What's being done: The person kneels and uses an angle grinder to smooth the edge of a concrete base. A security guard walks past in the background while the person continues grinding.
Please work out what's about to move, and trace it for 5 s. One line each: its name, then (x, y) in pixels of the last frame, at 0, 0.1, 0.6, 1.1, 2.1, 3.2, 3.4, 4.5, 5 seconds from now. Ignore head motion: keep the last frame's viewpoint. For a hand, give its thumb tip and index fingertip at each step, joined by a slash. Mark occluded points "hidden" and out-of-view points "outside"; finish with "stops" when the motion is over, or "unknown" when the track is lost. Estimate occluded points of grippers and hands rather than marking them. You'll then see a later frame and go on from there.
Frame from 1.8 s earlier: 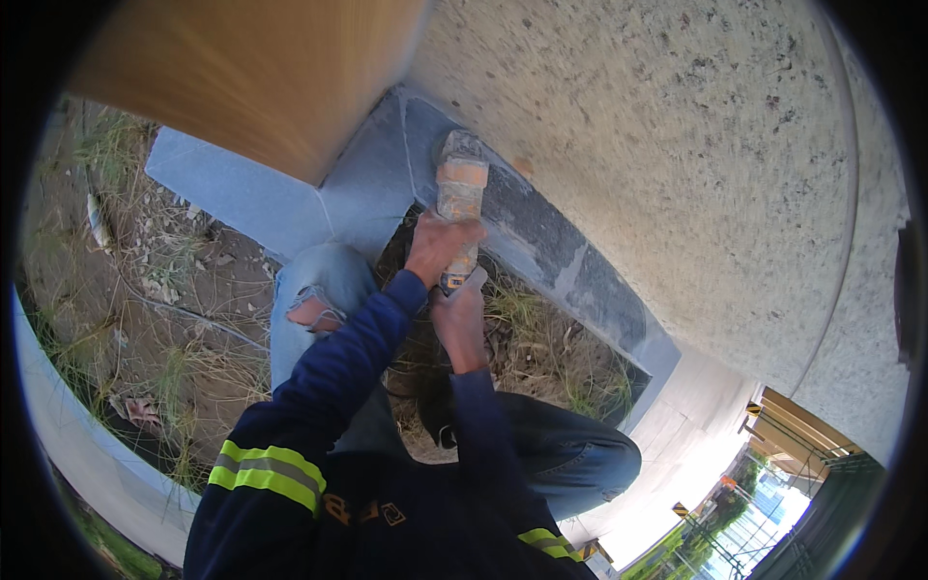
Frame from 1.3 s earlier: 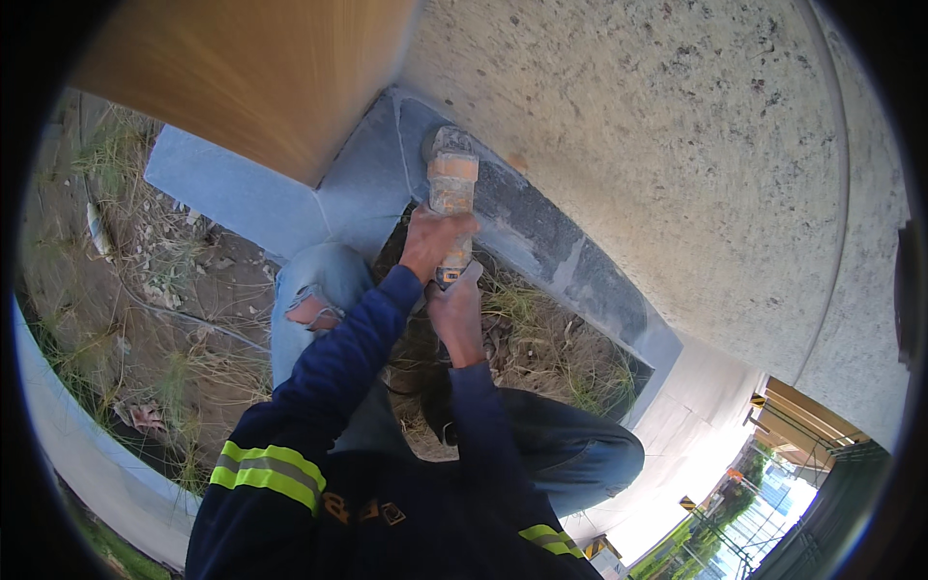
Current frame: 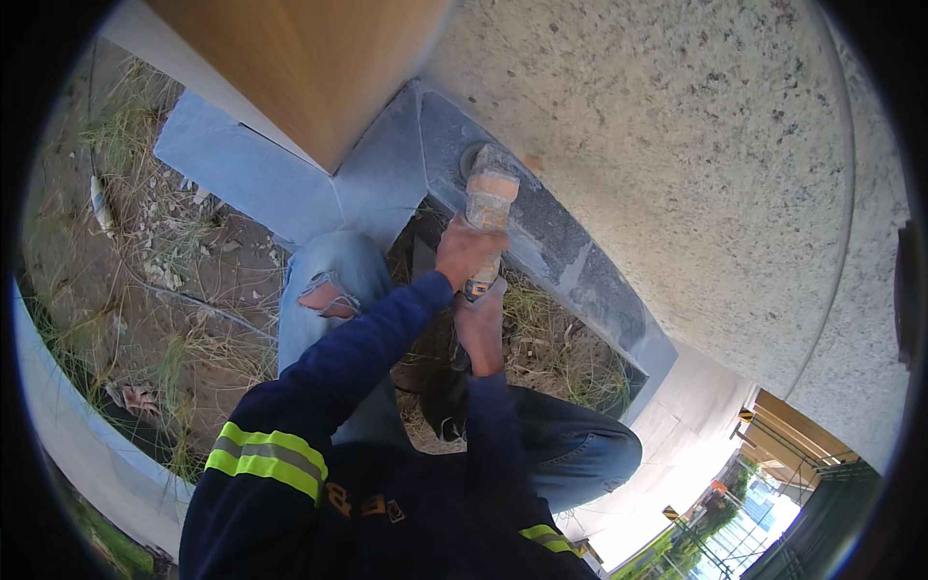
dusty orange angle grinder: (486, 217) (486, 222) (483, 230) (475, 220) (466, 205) (475, 203) (463, 190) (479, 248) (482, 239)
left hand: (504, 239)/(484, 221) (504, 245)/(485, 226) (503, 252)/(487, 231) (501, 243)/(486, 222) (492, 230)/(478, 209) (493, 225)/(480, 208) (487, 214)/(477, 199) (503, 268)/(488, 247) (501, 260)/(490, 240)
right hand: (455, 288)/(479, 278) (456, 294)/(481, 285) (454, 299)/(482, 290) (453, 290)/(483, 280) (449, 279)/(475, 268) (448, 274)/(476, 265) (444, 266)/(472, 256) (453, 313)/(480, 305) (452, 306)/(485, 300)

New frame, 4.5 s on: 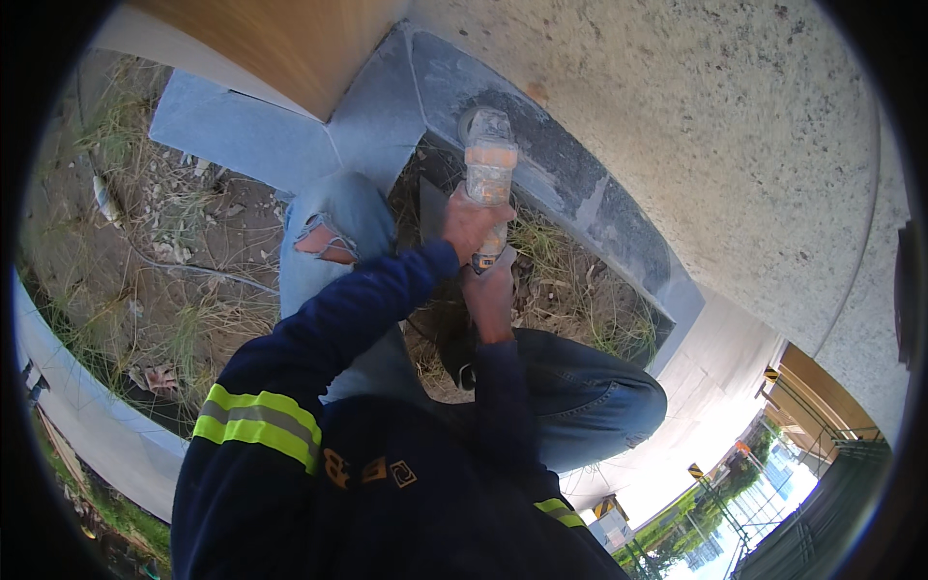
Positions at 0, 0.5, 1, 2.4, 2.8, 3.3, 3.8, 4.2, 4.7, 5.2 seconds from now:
dusty orange angle grinder: (487, 188) (489, 179) (478, 163) (493, 153) (490, 150) (473, 145) (476, 155) (486, 162) (484, 181) (477, 185)
left hand: (513, 207)/(497, 187) (511, 198)/(498, 179) (507, 188)/(493, 168) (517, 179)/(507, 161) (513, 175)/(504, 159) (504, 173)/(491, 154) (506, 183)/(493, 165) (509, 190)/(495, 170) (506, 206)/(494, 184) (504, 210)/(491, 188)
right hand: (464, 257)/(493, 248) (462, 250)/(497, 242) (460, 240)/(493, 230) (466, 227)/(497, 218) (464, 224)/(495, 217) (458, 225)/(489, 214) (461, 235)/(490, 222) (463, 238)/(493, 228) (459, 253)/(491, 243) (458, 258)/(487, 247)

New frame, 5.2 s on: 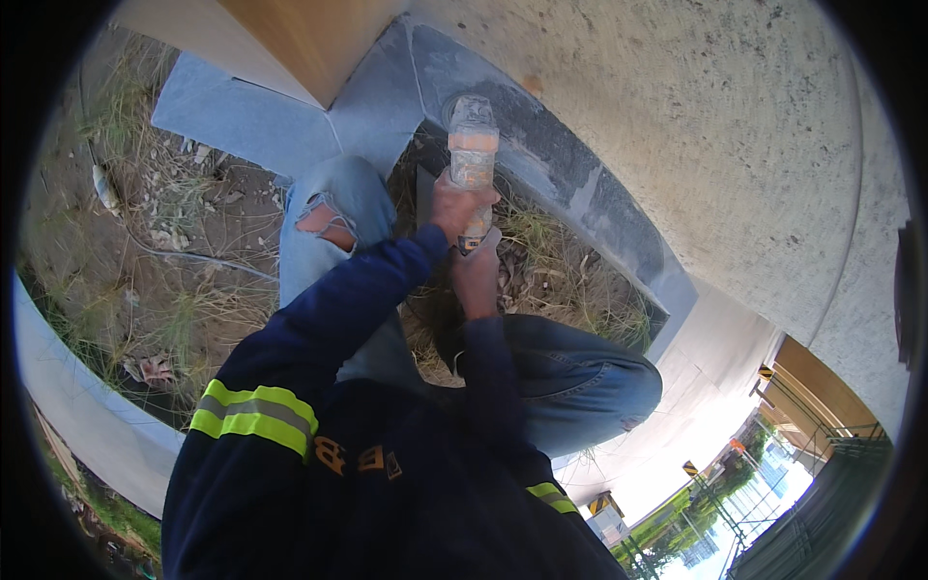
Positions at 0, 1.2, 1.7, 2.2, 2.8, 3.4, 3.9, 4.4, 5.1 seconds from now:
dusty orange angle grinder: (471, 173) (480, 181) (476, 175) (475, 170) (480, 164) (488, 172) (484, 175) (477, 178) (483, 187)
right hand: (452, 244)/(480, 234) (452, 246)/(483, 239) (454, 247)/(482, 238) (451, 239)/(485, 232) (462, 236)/(489, 225) (467, 243)/(494, 235) (462, 244)/(491, 236) (467, 255)/(494, 242) (470, 261)/(496, 248)

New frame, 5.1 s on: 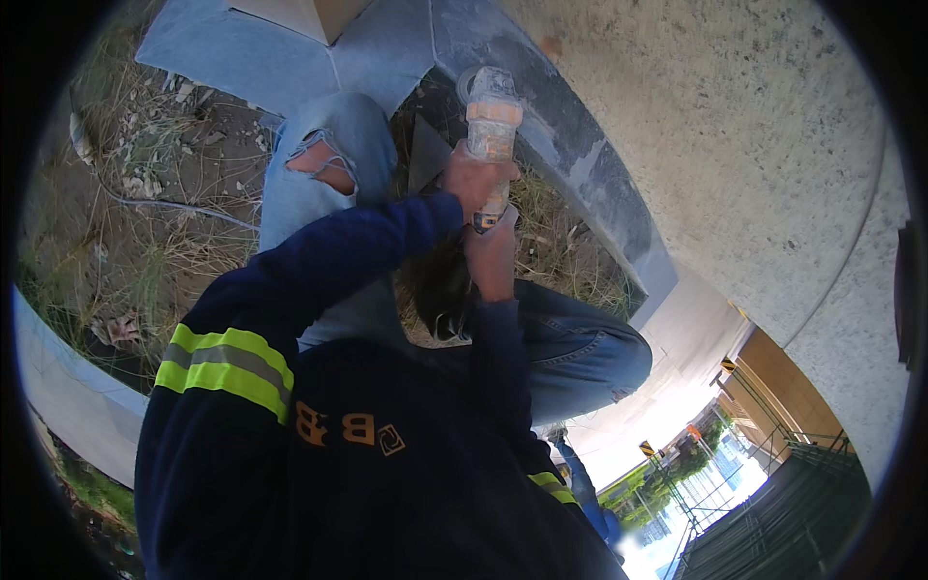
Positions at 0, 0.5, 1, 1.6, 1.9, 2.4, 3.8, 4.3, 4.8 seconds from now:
dusty orange angle grinder: (489, 145) (488, 142) (490, 137) (489, 113) (502, 134) (499, 133) (504, 119) (508, 127) (505, 134)
left hand: (514, 170)/(495, 150) (513, 164)/(494, 146) (516, 157)/(500, 140) (518, 137)/(500, 121) (523, 155)/(508, 139) (526, 156)/(509, 136) (530, 148)/(519, 134) (531, 154)/(518, 139) (529, 160)/(520, 143)
right hand: (466, 220)/(493, 209) (467, 217)/(493, 208) (469, 211)/(496, 201) (467, 190)/(496, 183) (471, 204)/(500, 198) (472, 205)/(500, 199) (474, 192)/(503, 189) (474, 198)/(503, 194) (472, 203)/(502, 200)

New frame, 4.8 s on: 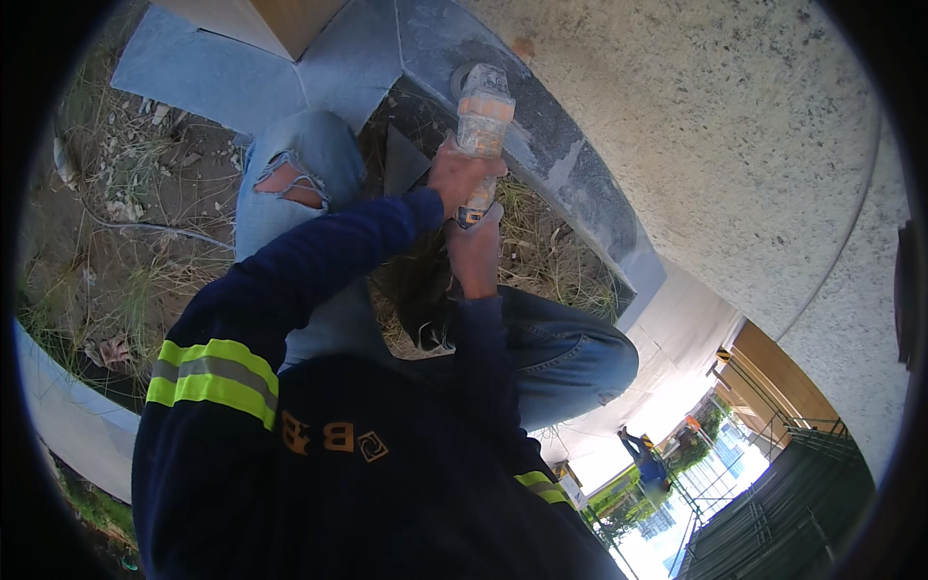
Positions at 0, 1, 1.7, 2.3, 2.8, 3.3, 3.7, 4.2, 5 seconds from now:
dusty orange angle grinder: (478, 141) (485, 136) (488, 137) (491, 136) (490, 132) (490, 122) (485, 120) (484, 123) (476, 117)
left hand: (504, 166)/(495, 149) (512, 161)/(496, 143) (520, 164)/(497, 138) (519, 166)/(497, 136) (517, 154)/(500, 134) (508, 146)/(501, 134) (501, 144)/(496, 133) (502, 148)/(499, 136) (494, 143)/(492, 130)
right hand: (448, 213)/(479, 208) (488, 195)/(491, 197) (461, 232)/(487, 204) (468, 211)/(504, 172) (470, 168)/(493, 148) (468, 152)/(491, 137) (463, 149)/(486, 134) (465, 153)/(485, 139) (456, 150)/(485, 131)

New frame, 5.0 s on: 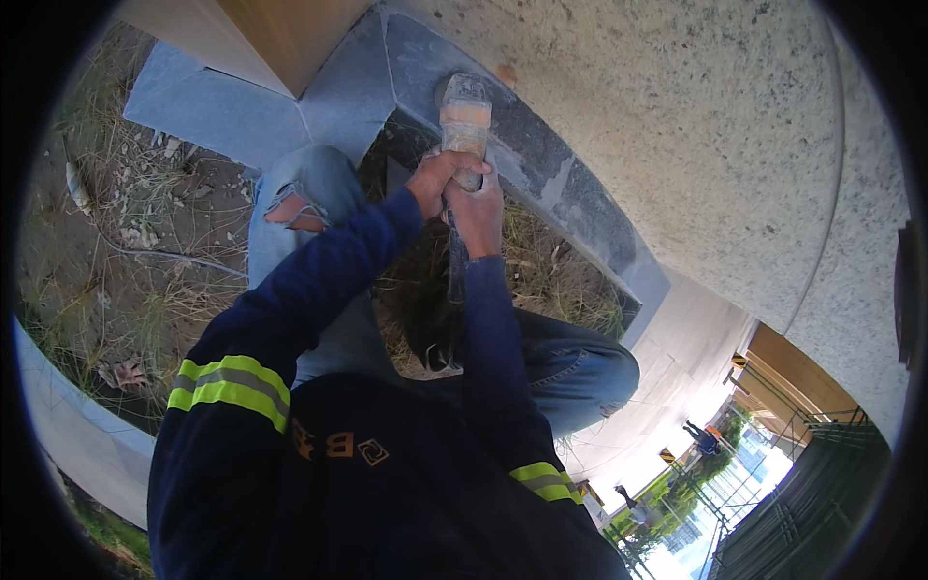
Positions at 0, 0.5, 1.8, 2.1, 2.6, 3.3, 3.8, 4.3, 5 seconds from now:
dusty orange angle grinder: (464, 142) (455, 139) (454, 125) (474, 138) (468, 135) (466, 174) (448, 165) (450, 180) (448, 181)
left hand: (483, 165)/(481, 153) (478, 165)/(475, 152) (476, 151)/(476, 143) (490, 161)/(490, 153) (486, 161)/(486, 152) (483, 200)/(484, 182) (466, 192)/(469, 179) (464, 208)/(467, 195) (460, 212)/(464, 201)
right hand: (447, 175)/(473, 154) (443, 173)/(468, 152) (444, 162)/(459, 146) (456, 165)/(474, 152) (454, 165)/(475, 147) (447, 204)/(478, 180) (432, 201)/(467, 176) (428, 212)/(459, 195) (430, 215)/(464, 196)

